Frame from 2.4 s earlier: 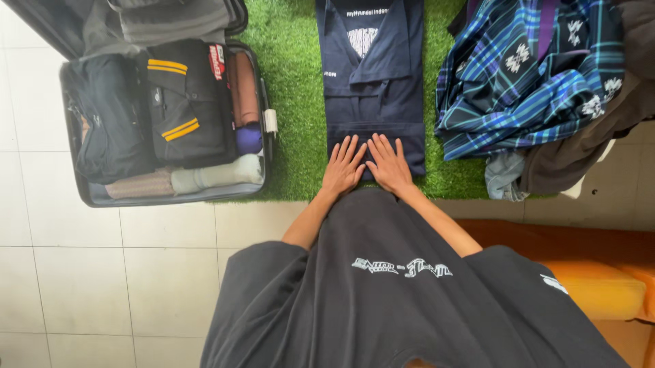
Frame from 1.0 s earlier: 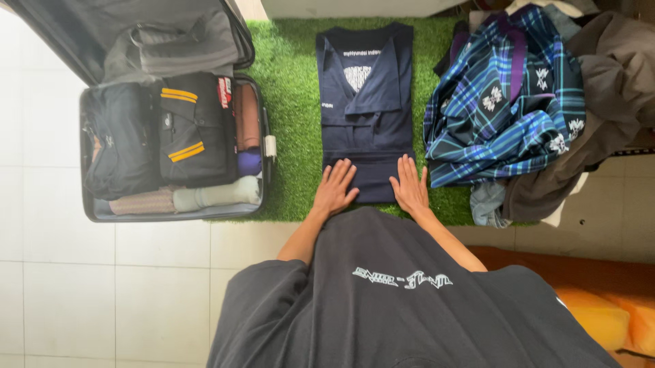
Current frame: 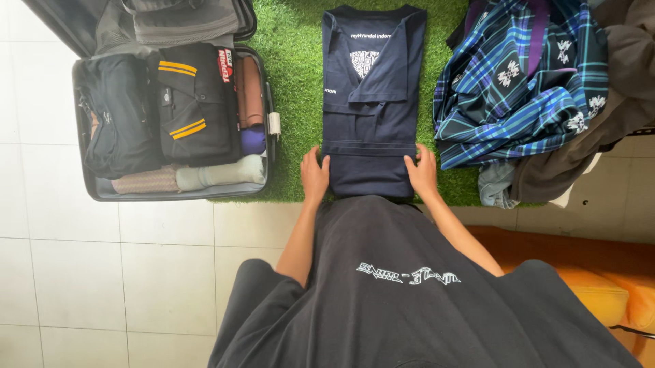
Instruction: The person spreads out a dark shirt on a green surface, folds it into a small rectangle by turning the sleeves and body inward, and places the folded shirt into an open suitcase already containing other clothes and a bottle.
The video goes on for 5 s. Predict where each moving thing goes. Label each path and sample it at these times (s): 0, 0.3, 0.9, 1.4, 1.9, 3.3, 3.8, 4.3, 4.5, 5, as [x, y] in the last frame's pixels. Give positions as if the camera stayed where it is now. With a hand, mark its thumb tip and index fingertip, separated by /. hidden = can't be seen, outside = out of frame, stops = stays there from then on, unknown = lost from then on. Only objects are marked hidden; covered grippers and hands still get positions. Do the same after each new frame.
left hand: [328, 157]/[316, 146] [329, 149]/[320, 143] [340, 189]/[329, 172] [331, 189]/[321, 185] [330, 148]/[318, 138] [342, 175]/[332, 168] [360, 171]/[356, 144] [356, 172]/[347, 142] [341, 190]/[341, 169] [332, 176]/[335, 169]
right hand: [406, 158]/[418, 146] [406, 147]/[412, 144] [406, 167]/[410, 164] [404, 169]/[414, 162] [407, 142]/[420, 130] [412, 180]/[422, 172] [364, 168]/[371, 145] [403, 162]/[417, 143] [405, 187]/[410, 173] [411, 173]/[409, 168]

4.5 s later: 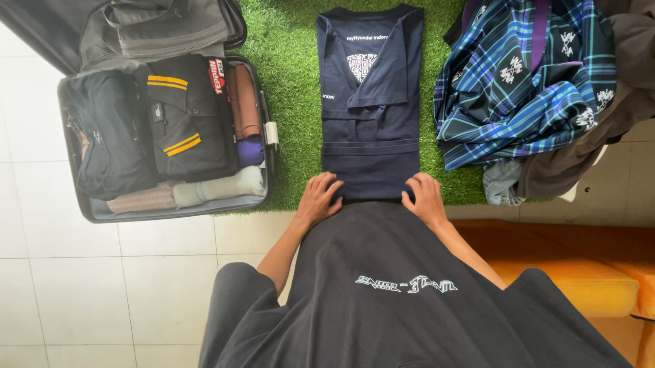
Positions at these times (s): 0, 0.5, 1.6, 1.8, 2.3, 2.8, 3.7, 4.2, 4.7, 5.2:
navy T-shirt: [370, 104] [370, 95] [360, 68] [360, 70] [360, 70] [360, 70] [360, 70] [360, 70] [366, 94] [369, 119]
left hand: [341, 197]/[339, 176] [331, 185]/[333, 177] [275, 60]/[258, 46] [315, 79]/[304, 63] [335, 85]/[321, 65] [326, 95]/[312, 79] [326, 91]/[312, 72] [301, 100]/[286, 85] [332, 134]/[324, 136] [325, 144]/[314, 132]
right hand: [405, 190]/[410, 176] [411, 177]/[409, 172] [394, 68]/[397, 61] [368, 90]/[370, 76] [390, 90]/[400, 66] [375, 93]/[381, 73] [372, 97]/[378, 76] [381, 102]/[391, 83] [402, 135]/[409, 133] [409, 153]/[421, 139]

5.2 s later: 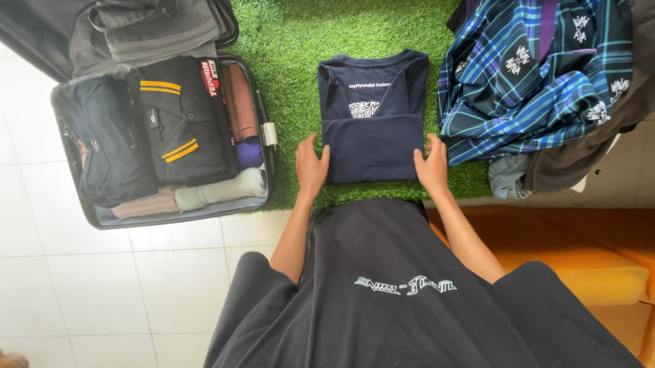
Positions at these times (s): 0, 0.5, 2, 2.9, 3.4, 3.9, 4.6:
navy T-shirt: [372, 118] [366, 122] [372, 148] [367, 152] [367, 152] [374, 140] [367, 136]
left hand: [328, 148]/[315, 136] [337, 84]/[332, 81] [340, 170]/[341, 151] [346, 152]/[335, 125] [351, 155]/[343, 128] [336, 153]/[325, 145] [355, 103]/[356, 81]
right hand: [416, 151]/[428, 136] [386, 84]/[391, 81] [395, 151]/[398, 140] [378, 148]/[380, 125] [385, 147]/[394, 125] [407, 120]/[413, 111] [361, 104]/[366, 79]

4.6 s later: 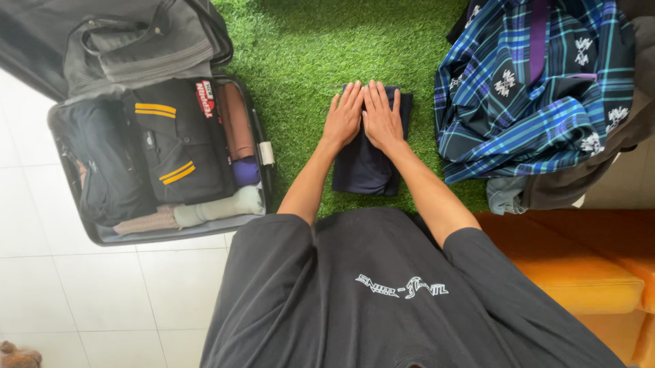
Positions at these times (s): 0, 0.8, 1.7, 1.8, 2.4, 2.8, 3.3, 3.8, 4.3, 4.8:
navy T-shirt: [369, 146] [371, 137] [377, 142] [374, 142] [375, 145] [365, 156] [370, 149] [373, 147] [393, 135] [397, 136]
left hand: [358, 111]/[359, 89] [350, 115]/[334, 99] [341, 154]/[331, 143] [340, 157]/[331, 149] [334, 148]/[333, 141] [321, 160]/[322, 156] [332, 163]/[314, 146] [359, 162]/[347, 139] [357, 143]/[345, 129] [378, 144]/[351, 126]
right hand: [363, 113]/[369, 87] [392, 151]/[408, 141] [411, 148]/[429, 135] [412, 147]/[429, 134] [409, 145]/[415, 132] [399, 156]/[408, 140] [411, 144]/[425, 133] [401, 144]/[412, 121] [438, 132]/[444, 125] [421, 154]/[435, 143]

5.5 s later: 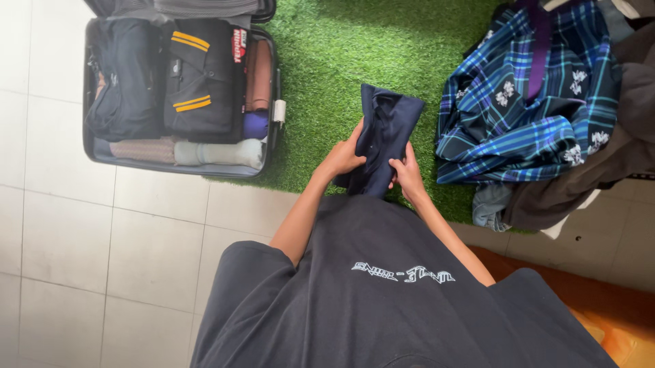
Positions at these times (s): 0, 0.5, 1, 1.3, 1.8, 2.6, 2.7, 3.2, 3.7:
navy T-shirt: [383, 139] [313, 113] [164, 66] [173, 70] [151, 61] [141, 65] [144, 62] [120, 48] [120, 48]
left hand: [362, 161]/[361, 116] [304, 141]/[287, 92] [175, 98]/[149, 47] [176, 97]/[151, 58] [188, 50]/[176, 18] [185, 65]/[179, 33] [188, 62]/[182, 30] [186, 82]/[182, 52] [172, 73]/[169, 42]
right hand: [390, 161]/[402, 137] [335, 135]/[347, 105] [213, 92]/[228, 59] [228, 93]/[247, 72] [196, 51]/[197, 23] [197, 63]/[198, 40] [199, 59]/[199, 37] [194, 78]/[197, 50] [190, 72]/[191, 44]

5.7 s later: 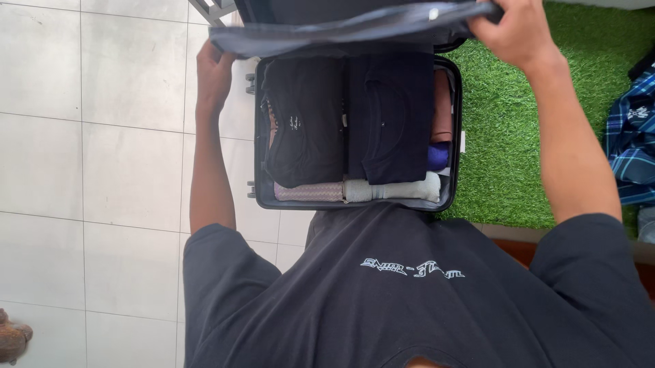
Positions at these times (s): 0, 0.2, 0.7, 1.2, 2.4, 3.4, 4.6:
gray fabric suitcase divider flap: [350, 31] [350, 82] [354, 124] [355, 126] [355, 126] [357, 121] [360, 131]
left hand: [235, 47]/[237, 37] [234, 96]/[241, 88] [254, 158]/[250, 158] [242, 145]/[242, 141] [328, 136]/[293, 117] [261, 67]/[254, 72] [267, 133]/[254, 125]

